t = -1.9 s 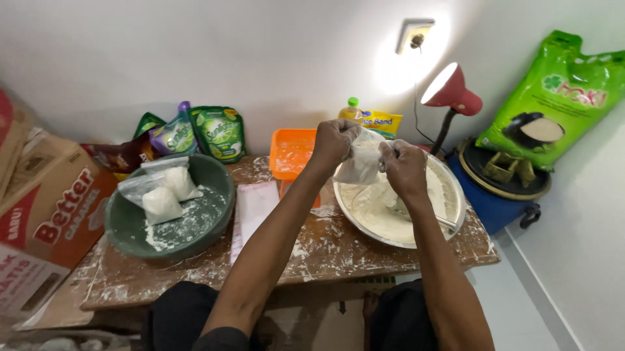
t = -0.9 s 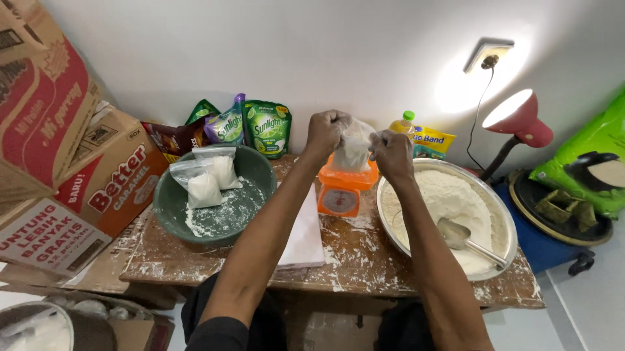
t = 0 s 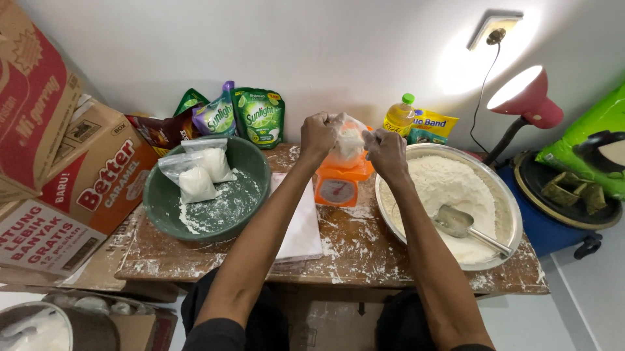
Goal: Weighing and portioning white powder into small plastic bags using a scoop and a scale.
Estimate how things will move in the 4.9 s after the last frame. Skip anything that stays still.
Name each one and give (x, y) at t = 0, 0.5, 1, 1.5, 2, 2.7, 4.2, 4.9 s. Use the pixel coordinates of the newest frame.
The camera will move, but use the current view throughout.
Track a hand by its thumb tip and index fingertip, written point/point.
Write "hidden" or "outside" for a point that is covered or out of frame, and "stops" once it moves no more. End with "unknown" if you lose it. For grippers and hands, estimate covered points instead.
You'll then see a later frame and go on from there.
small clear plastic bag of white powder: (347, 140) (347, 142) (347, 145) (347, 145) (347, 145) (349, 144) (408, 171) (449, 202)
left hand: (346, 117)/(341, 127) (342, 112)/(334, 134) (316, 110)/(322, 133) (310, 132)/(316, 151) (311, 130)/(316, 148) (345, 123)/(339, 128) (414, 140)/(412, 143) (457, 175)/(454, 177)
right hand: (361, 133)/(364, 146) (361, 132)/(367, 150) (380, 131)/(379, 148) (384, 144)/(383, 152) (382, 145)/(381, 150) (359, 134)/(367, 141) (432, 148)/(431, 163) (482, 226)/(480, 228)

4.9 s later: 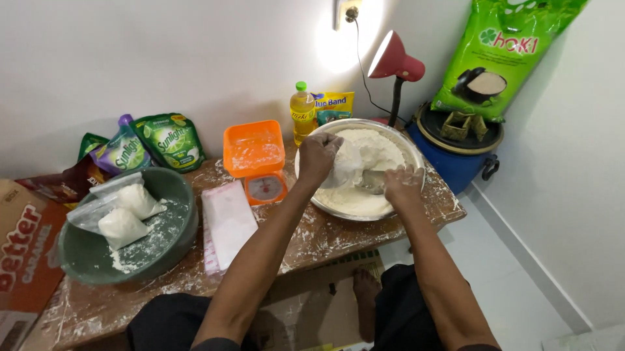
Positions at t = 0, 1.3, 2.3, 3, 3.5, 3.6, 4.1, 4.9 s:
small clear plastic bag of white powder: (345, 165) (361, 171) (365, 183) (364, 180) (360, 172) stops
metal scoop: (379, 181) (416, 177) (391, 174) (408, 165) (382, 185) (381, 186) (383, 190) (383, 190)
left hand: (341, 140)/(342, 143) (355, 149)/(355, 153) (364, 160)/(366, 165) (358, 157)/(360, 161) (355, 150)/(358, 153) (356, 150)/(358, 154) (358, 149)/(361, 154) (354, 148)/(355, 147)
right hand: (385, 178)/(387, 180) (440, 187)/(442, 193) (416, 184)/(417, 182) (434, 185)/(437, 186) (394, 187)/(395, 192) (393, 187)/(393, 193) (376, 164)/(377, 176) (373, 156)/(373, 167)

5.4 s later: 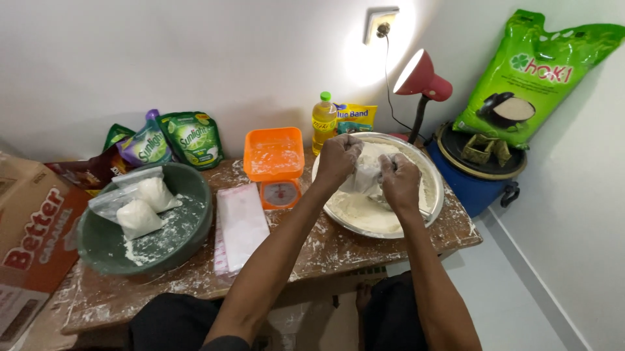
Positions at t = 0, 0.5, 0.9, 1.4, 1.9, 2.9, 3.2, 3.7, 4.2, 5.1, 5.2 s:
small clear plastic bag of white powder: (365, 171) (338, 160) (299, 146) (268, 140) (271, 143) stops
left hand: (360, 147)/(363, 144) (330, 132)/(333, 133) (286, 116)/(291, 116) (255, 112)/(258, 112) (261, 125)/(262, 129) (225, 143)/(240, 149) (218, 177)/(237, 201) (216, 196)/(229, 198) (219, 201)/(229, 199) (256, 133)/(249, 133) (265, 127)/(253, 126)
right hand: (383, 156)/(383, 169) (354, 140)/(357, 154) (315, 124)/(318, 134) (280, 122)/(282, 130) (280, 132)/(289, 140) (286, 139)/(286, 141) (307, 167)/(307, 164) (330, 180)/(329, 177) (334, 180)/(334, 176) (300, 138)/(303, 137) (291, 132)/(294, 137)

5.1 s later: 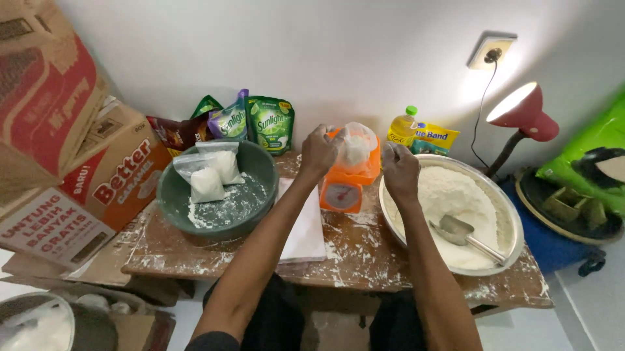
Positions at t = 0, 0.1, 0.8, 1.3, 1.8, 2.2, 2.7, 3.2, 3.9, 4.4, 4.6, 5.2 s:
small clear plastic bag of white powder: (354, 148) (353, 146) (355, 137) (349, 166) (342, 216) (343, 224) stops
left hand: (344, 129)/(332, 129) (353, 126)/(337, 123) (352, 115)/(352, 118) (343, 134)/(346, 134) (334, 201)/(336, 193) (334, 214)/(332, 220) (337, 211)/(337, 213) (339, 216)/(338, 205) (340, 208)/(334, 206) (336, 214)/(334, 203) (334, 211)/(335, 210) (334, 213)/(334, 202)
right hand: (385, 144)/(386, 143) (377, 136)/(376, 142) (368, 127)/(367, 132) (368, 147)/(370, 148) (356, 200)/(357, 199) (356, 209)/(354, 209) (354, 210)/(354, 209) (361, 214)/(361, 211) (355, 217)/(360, 215) stops

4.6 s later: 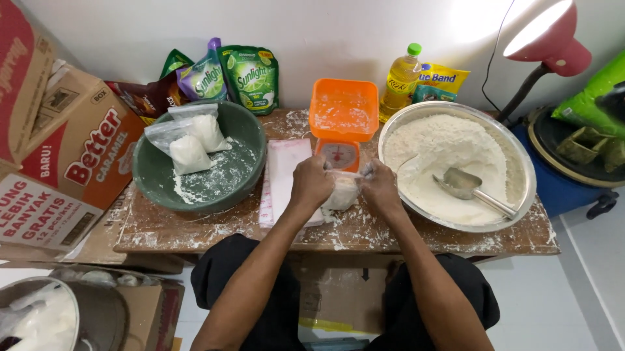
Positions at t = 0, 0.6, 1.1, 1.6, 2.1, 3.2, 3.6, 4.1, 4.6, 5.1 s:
left hand: (330, 174)/(331, 172) (330, 176)/(329, 164) (332, 169)/(336, 165) (330, 169)/(334, 165) (335, 171)/(330, 171) (349, 171)/(339, 161) (336, 164)/(340, 164) (342, 159)/(343, 156) (344, 158)/(346, 156) (333, 184)/(337, 168)
right hand: (349, 178)/(354, 176) (351, 178)/(358, 179) (348, 176)/(354, 176) (359, 177)/(360, 169) (357, 170)/(360, 167) (353, 166)/(358, 166) (356, 166)/(359, 162) (365, 161)/(374, 146) (366, 165)/(372, 143) (371, 165)/(371, 141)

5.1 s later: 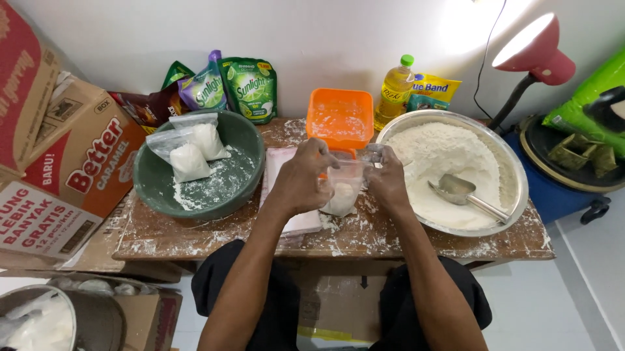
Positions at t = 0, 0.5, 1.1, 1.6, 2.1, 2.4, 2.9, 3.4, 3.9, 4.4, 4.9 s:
left hand: (329, 188)/(333, 172) (330, 182)/(331, 178) (330, 183)/(324, 179) (333, 179)/(325, 178) (334, 177)/(327, 156) (335, 175)/(326, 157) (326, 173)/(334, 172) (330, 177)/(331, 167) (332, 177)/(329, 177) (329, 176)/(332, 171) (324, 176)/(334, 170)
right hand: (366, 169)/(365, 146) (382, 168)/(373, 142) (361, 176)/(368, 183) (365, 178)/(370, 180) (366, 178)/(373, 180) (362, 178)/(369, 162) (369, 176)/(364, 173) (365, 182)/(362, 172) (365, 178)/(365, 177) (366, 179)/(364, 179) (362, 186)/(359, 175)

